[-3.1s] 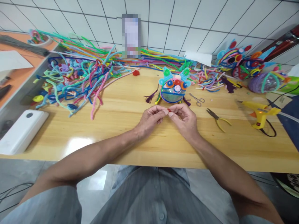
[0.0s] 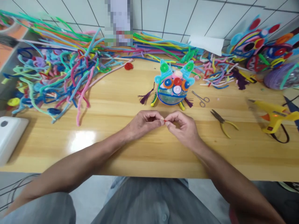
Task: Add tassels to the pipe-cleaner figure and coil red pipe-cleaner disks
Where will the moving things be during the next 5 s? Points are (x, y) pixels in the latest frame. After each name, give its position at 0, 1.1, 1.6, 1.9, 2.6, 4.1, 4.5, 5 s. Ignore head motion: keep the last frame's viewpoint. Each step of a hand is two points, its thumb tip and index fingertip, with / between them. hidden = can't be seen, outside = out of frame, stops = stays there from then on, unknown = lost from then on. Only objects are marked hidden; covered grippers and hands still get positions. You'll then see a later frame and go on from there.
left hand: (166, 123)/(163, 125) (167, 124)/(161, 125) (169, 125)/(161, 125) (167, 120)/(161, 123) (167, 119)/(163, 123) (167, 120)/(162, 122) stops
right hand: (166, 122)/(166, 122) (163, 122)/(164, 120) (163, 123)/(165, 119) (163, 123)/(166, 117) (165, 122)/(166, 120) (161, 121)/(165, 119) (165, 117)/(168, 115) (162, 119)/(165, 116)

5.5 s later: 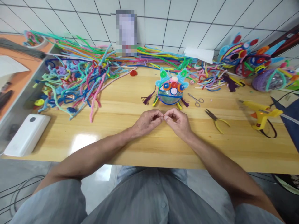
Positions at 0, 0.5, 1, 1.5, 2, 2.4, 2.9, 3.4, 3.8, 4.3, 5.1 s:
left hand: (164, 118)/(162, 121) (164, 119)/(163, 121) (163, 117)/(162, 120) (163, 116)/(161, 119) (163, 115)/(160, 118) (163, 116)/(161, 119) (163, 116)/(160, 119) (158, 116)/(160, 117) (160, 119)/(161, 117) (162, 122)/(160, 121) (162, 119)/(162, 118)
right hand: (164, 117)/(166, 118) (166, 117)/(167, 119) (165, 116)/(165, 115) (164, 117)/(163, 116) (164, 116)/(163, 114) (164, 116)/(163, 116) (162, 116)/(163, 117) (164, 118)/(162, 120) (169, 112)/(167, 116) stops

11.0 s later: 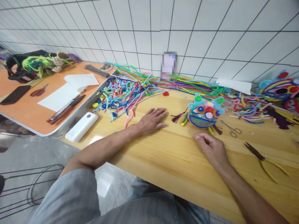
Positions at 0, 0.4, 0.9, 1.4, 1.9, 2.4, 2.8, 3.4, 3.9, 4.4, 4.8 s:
left hand: (166, 125)/(167, 113) (165, 125)/(167, 112) (165, 126)/(167, 113) (166, 125)/(167, 112) (151, 107)/(152, 107) (124, 101)/(125, 103) (124, 101)/(124, 104) (221, 210)/(210, 202) (226, 210)/(216, 203) (230, 210)/(221, 205) (231, 210)/(221, 204)
right hand: (196, 136)/(194, 140) (196, 136)/(195, 141) (196, 136)/(194, 141) (195, 136)/(194, 140) (195, 136)/(194, 141) (195, 136)/(194, 142) (196, 136)/(194, 140) (290, 106)/outside (243, 103)/(245, 108) (279, 104)/(275, 111) outside/(297, 112)

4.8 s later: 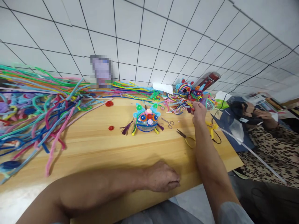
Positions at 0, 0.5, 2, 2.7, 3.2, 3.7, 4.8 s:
red pipe cleaner: hidden hidden (178, 105) (179, 104) (179, 102) (186, 116) (176, 162)
left hand: (177, 186)/(172, 186) (178, 187)/(174, 186) (176, 105)/(178, 109) (179, 105)/(180, 110) (183, 105)/(186, 109) (188, 119)/(189, 125) (181, 174)/(177, 175)
right hand: (193, 100)/(192, 103) (188, 93)/(186, 97) (176, 108)/(174, 110) (179, 102)/(176, 99) (176, 99)/(175, 101) (178, 103)/(178, 100) unknown

